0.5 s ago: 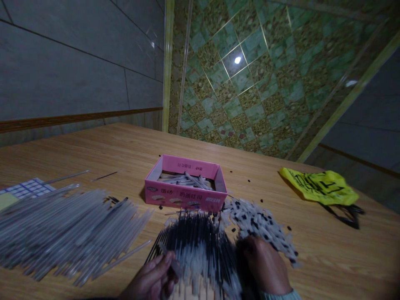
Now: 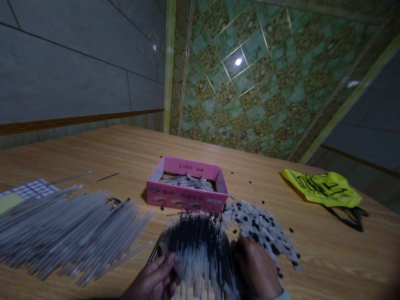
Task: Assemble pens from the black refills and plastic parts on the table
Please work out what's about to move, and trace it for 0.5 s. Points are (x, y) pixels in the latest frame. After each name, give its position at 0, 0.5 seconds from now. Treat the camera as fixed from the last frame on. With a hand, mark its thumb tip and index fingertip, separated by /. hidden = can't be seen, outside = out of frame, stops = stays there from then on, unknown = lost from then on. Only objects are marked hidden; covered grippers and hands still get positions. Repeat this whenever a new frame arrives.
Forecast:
right hand: (244, 254)/(239, 249) (216, 249)/(216, 249)

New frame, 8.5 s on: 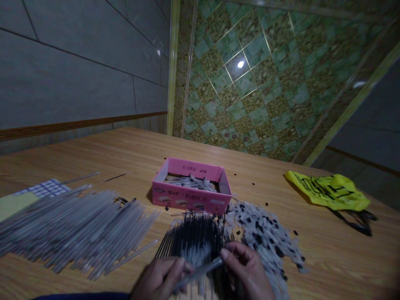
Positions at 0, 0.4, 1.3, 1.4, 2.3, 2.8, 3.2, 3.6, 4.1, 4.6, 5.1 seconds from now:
translucent pen barrel: (198, 273) (220, 192) hidden hidden hidden hidden hidden hidden hidden hidden hidden
translucent pen barrel: hidden hidden (170, 241) (171, 241) (173, 245) (172, 250) (172, 253) (185, 269) (169, 247) (172, 248) (173, 251)
black pen refill: hidden hidden hidden hidden (237, 241) (209, 286) hidden hidden hidden hidden hidden
left hand: (181, 258)/(186, 270) (136, 252)/(148, 240) (177, 245)/(178, 245) (177, 245)/(178, 244) (179, 249)/(180, 247) (168, 242)/(167, 236) (167, 246)/(166, 238) (184, 258)/(185, 258) (168, 251)/(167, 243) (171, 253)/(170, 246) (175, 254)/(173, 249)
right hand: (224, 250)/(224, 255) (240, 196)/(237, 197) (248, 283)/(247, 275) (242, 283)/(244, 271) (242, 250)/(242, 255) (214, 295)/(225, 293) unknown

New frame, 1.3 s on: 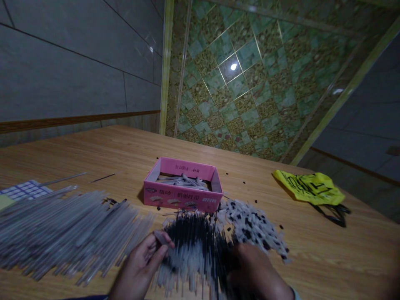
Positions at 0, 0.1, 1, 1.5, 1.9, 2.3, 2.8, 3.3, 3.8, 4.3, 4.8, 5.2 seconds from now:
translucent pen barrel: (161, 239) (162, 240) (164, 243) (163, 249) (163, 251) (176, 266) (161, 246) (163, 246) (164, 250) stops
black pen refill: hidden hidden (228, 237) (199, 280) hidden hidden hidden hidden hidden hidden hidden hidden
small translucent pen tip: hidden hidden hidden hidden hidden hidden hidden hidden (208, 234) (199, 250) (193, 256) (192, 257)
left hand: (168, 243)/(170, 243) (169, 243)/(170, 242) (171, 247)/(171, 245) (159, 241)/(158, 235) (158, 244)/(158, 237) (176, 255)/(176, 255) (160, 250)/(158, 242) (162, 251)/(162, 245) (166, 253)/(164, 247) (172, 252)/(167, 249) (173, 252)/(168, 249) (175, 250)/(169, 250)
right hand: (237, 275)/(236, 268) (232, 276)/(233, 265) (232, 245)/(232, 250) (204, 288)/(215, 286) unknown

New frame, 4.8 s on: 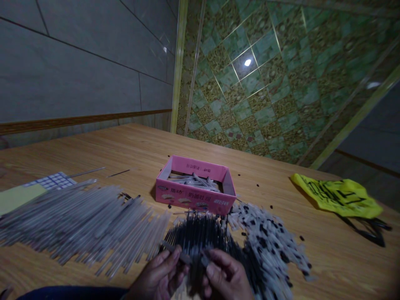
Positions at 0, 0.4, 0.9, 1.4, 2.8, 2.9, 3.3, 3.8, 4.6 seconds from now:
small black end plug: hidden hidden hidden hidden (216, 246) (210, 248) (197, 265) (197, 268) hidden
left hand: (184, 254)/(179, 251) (187, 253)/(180, 252) (186, 253)/(178, 253) (184, 252)/(176, 254) (187, 256)/(183, 257) (186, 255)/(183, 255) (183, 254)/(178, 252) (185, 253)/(179, 255) (186, 258)/(179, 260)
right hand: (208, 266)/(202, 259) (210, 268)/(209, 263) (206, 271)/(203, 267) (210, 268)/(208, 263) (221, 246)/(219, 243) (212, 256)/(212, 251) (204, 270)/(203, 269) (202, 275)/(200, 275) (206, 268)/(205, 280)

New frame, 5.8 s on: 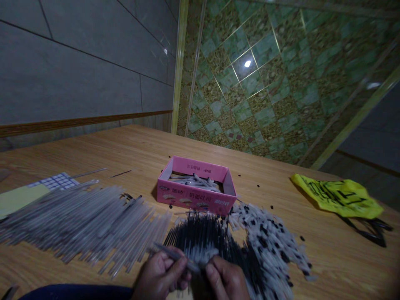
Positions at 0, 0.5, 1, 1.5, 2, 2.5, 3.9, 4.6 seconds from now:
translucent pen barrel: (177, 257) (178, 257) (180, 257) (186, 257) (196, 264) (197, 263) (202, 243) (225, 226)
translucent pen cap: hidden hidden hidden (219, 244) (225, 245) (219, 252) (214, 238) (240, 220)
left hand: (189, 258)/(182, 259) (189, 256)/(182, 257) (185, 253)/(186, 257) (186, 258)/(194, 254) (191, 267)/(197, 262) (191, 265)/(197, 264) (200, 252)/(192, 263) (219, 238)/(221, 228)
right hand: (204, 270)/(207, 285) (200, 279)/(204, 284) (226, 257)/(221, 252) (222, 248)/(220, 245) (232, 245)/(228, 238) (225, 251)/(220, 247) (217, 229)/(222, 233) (253, 210)/(248, 217)

